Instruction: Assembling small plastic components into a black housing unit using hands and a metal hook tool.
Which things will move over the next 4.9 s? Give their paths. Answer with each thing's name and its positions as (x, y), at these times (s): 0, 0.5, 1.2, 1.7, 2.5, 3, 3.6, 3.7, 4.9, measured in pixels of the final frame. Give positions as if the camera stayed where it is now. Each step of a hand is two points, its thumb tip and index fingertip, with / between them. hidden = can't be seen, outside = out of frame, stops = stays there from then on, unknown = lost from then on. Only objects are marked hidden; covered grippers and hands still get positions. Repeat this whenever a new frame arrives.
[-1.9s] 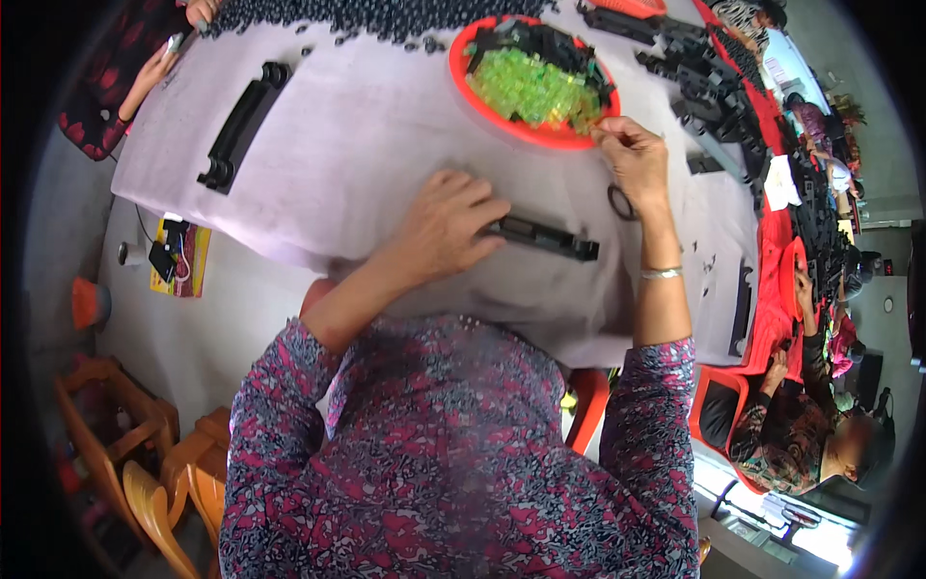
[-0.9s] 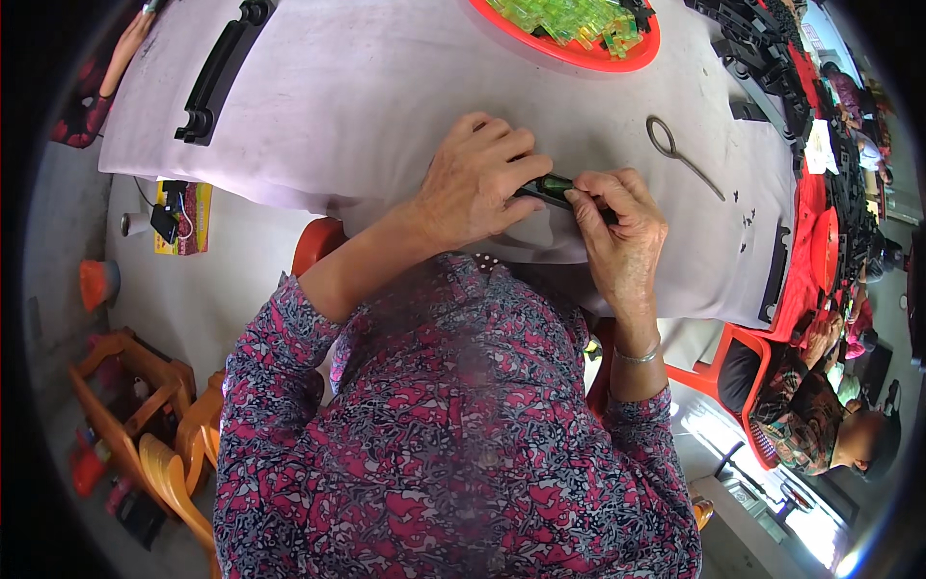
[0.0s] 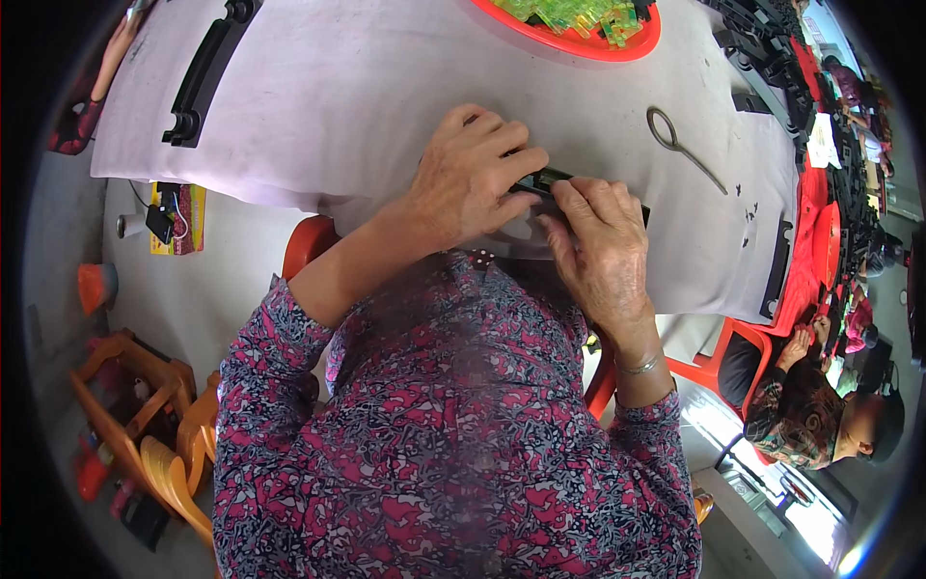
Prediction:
long black plastic housing: (544, 181) (545, 179) (552, 185) (546, 183) (479, 152) (483, 154) (524, 183) (535, 187) (564, 184)
metal hook tool with loop handle: (681, 149) (681, 149) (682, 149) (682, 164) (659, 164) (658, 157) (689, 182) (704, 181) (702, 173)
small green translucent vial: (551, 178) (553, 180) (556, 183) (546, 180) (477, 150) (481, 152) (519, 176) (531, 180) hidden
left hand: (524, 194)/(538, 159) (526, 194)/(539, 157) (525, 198)/(536, 161) (513, 194)/(521, 153) (454, 161)/(476, 120) (460, 163)/(482, 122) (485, 186)/(501, 144) (493, 194)/(509, 148) (576, 211)/(596, 173)
right hand: (552, 222)/(556, 188) (547, 211)/(551, 193) (641, 128)/(663, 113) (631, 128)/(656, 112) (632, 128)/(639, 111) (619, 129)/(629, 111) (664, 141)/(664, 137) (681, 138)/(679, 137) (698, 122)/(657, 169)

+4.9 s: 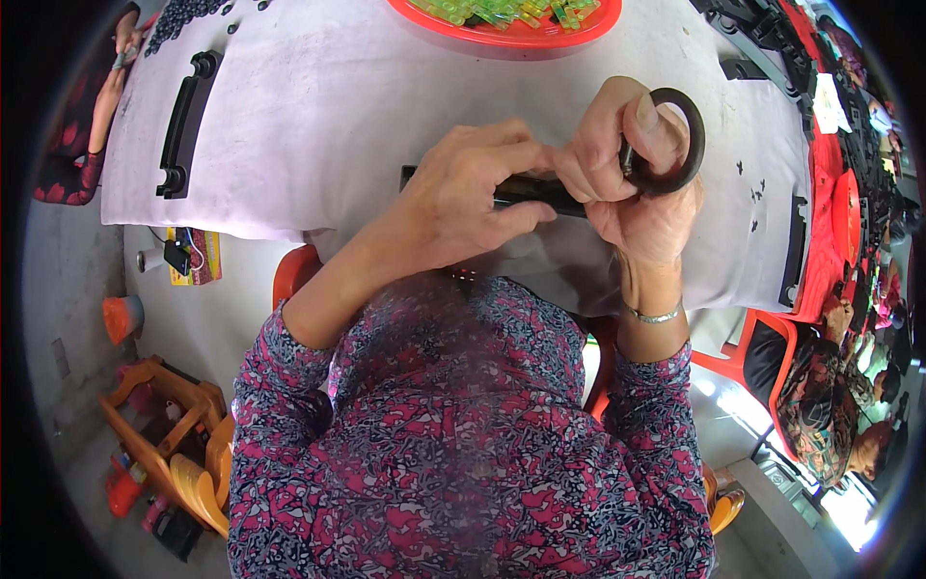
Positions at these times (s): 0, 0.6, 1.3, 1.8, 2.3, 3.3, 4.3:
metal hook tool with loop handle: (631, 159) (626, 192) (622, 190) (615, 202) (642, 207) (642, 213) (666, 138)
left hand: (541, 217)/(557, 173) (554, 198)/(558, 186) (508, 212)/(519, 176) (515, 211)/(518, 178) (535, 215)/(544, 180) (527, 208)/(539, 177) (502, 206)/(511, 160)
right hand: (638, 95)/(600, 161) (614, 83)/(589, 154) (637, 95)/(612, 169) (629, 92)/(602, 166) (647, 96)/(620, 173) (633, 94)/(618, 164) (637, 92)/(641, 126)

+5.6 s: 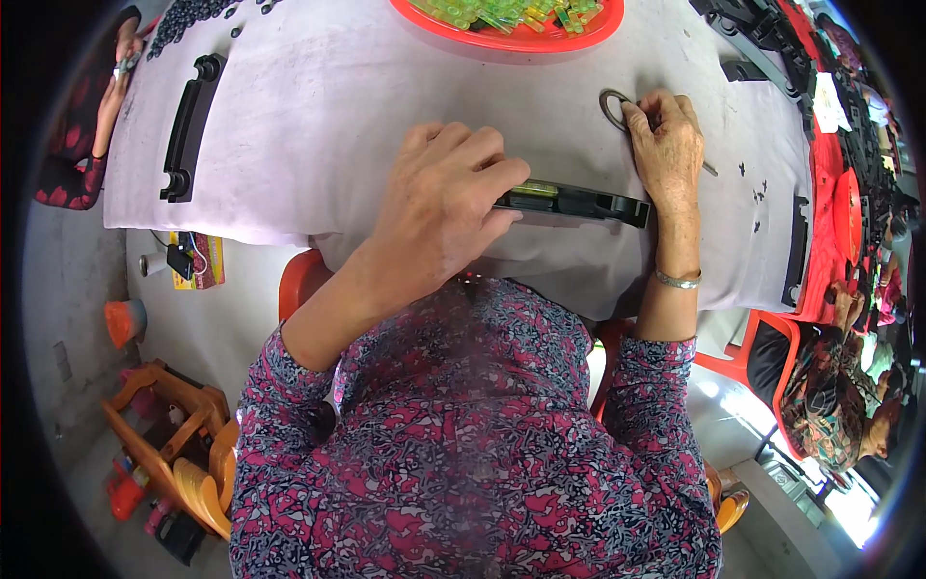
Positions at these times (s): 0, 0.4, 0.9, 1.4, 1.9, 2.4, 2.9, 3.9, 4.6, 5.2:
long black plastic housing: (532, 195) (522, 179) (521, 182) (521, 182) (521, 182) (521, 182) (521, 182) (521, 182) (508, 177) (513, 182)
small green translucent vial: (535, 188) (524, 174) (524, 175) (524, 175) (524, 175) hidden hidden hidden hidden hidden
small black plastic cover strip: hidden hidden hidden outside outside (485, 165) (523, 175) (562, 179) (529, 175) (533, 177)
left hand: (509, 213)/(518, 177) (506, 195)/(506, 150) (412, 83)/(414, 85) (428, 90)/(412, 135) (428, 90)/(400, 140) (508, 173)/(504, 141) (497, 186)/(496, 168) (514, 219)/(525, 178) (509, 197)/(510, 137) (510, 202)/(516, 142)
right hand: (628, 106)/(643, 110) (628, 108)/(642, 112) (637, 82)/(645, 72) outside outside (498, 177)/(485, 159) (539, 170)/(521, 184) (579, 193)/(582, 198) (556, 174)/(557, 189) (560, 169)/(570, 187)

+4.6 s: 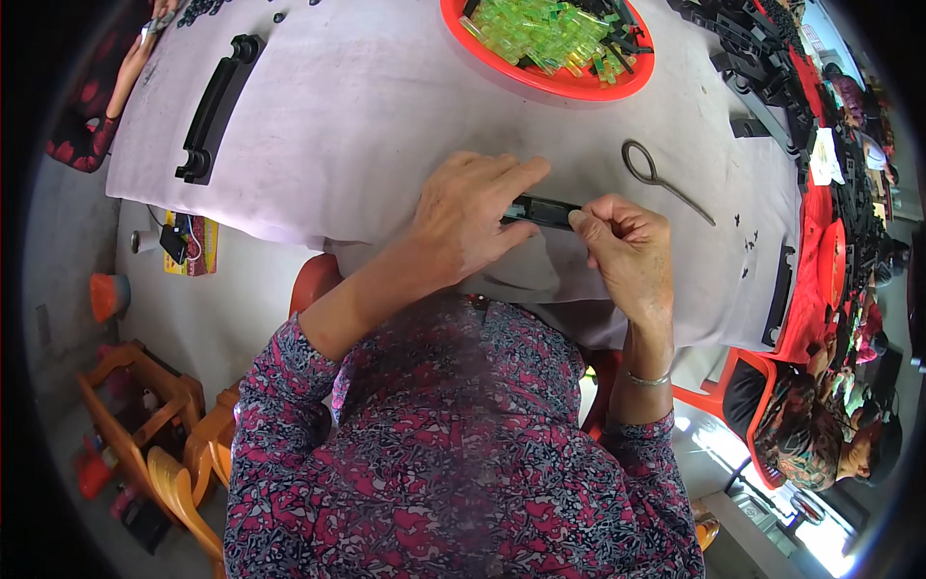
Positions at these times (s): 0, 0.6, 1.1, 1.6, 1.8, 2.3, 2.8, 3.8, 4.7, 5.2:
long black plastic housing: (532, 211) (535, 216) (543, 217) (552, 213) (555, 213) (549, 209) (550, 211) (546, 209) (558, 211) (555, 210)
metal hook tool with loop handle: (664, 182) (664, 182) (664, 182) (664, 182) (664, 182) (664, 182) (664, 182) (664, 182) (661, 182) (735, 194)
left hand: (529, 229)/(541, 175) (531, 234)/(546, 181) (523, 237)/(538, 201) (513, 240)/(539, 220) (515, 240)/(540, 218) (518, 240)/(541, 218) (512, 241)/(534, 221) (510, 239)/(532, 220) (533, 225)/(555, 214) (532, 229)/(557, 213)
right hand: (576, 214)/(575, 227) (579, 209)/(585, 226) (586, 205)/(591, 217) (586, 202)/(587, 210) (584, 204)/(589, 204) (557, 239)/(566, 213) (554, 238)/(554, 219) (555, 237)/(559, 228) (632, 176)/(648, 151) (772, 156)/(731, 155)

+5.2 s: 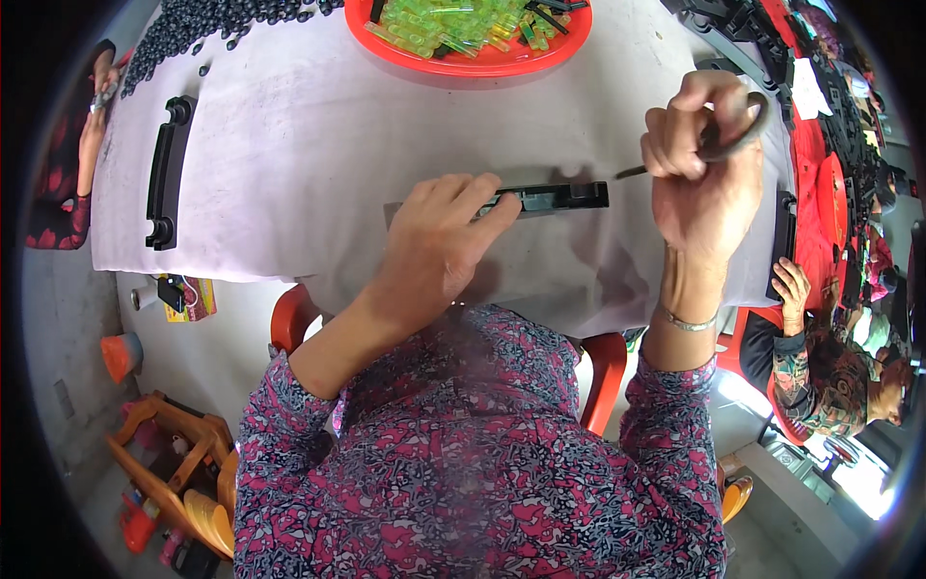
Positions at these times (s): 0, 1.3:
metal hook tool with loop handle: (700, 151) (606, 170)
right hand: (738, 97)/(687, 105) (595, 103)/(604, 177)

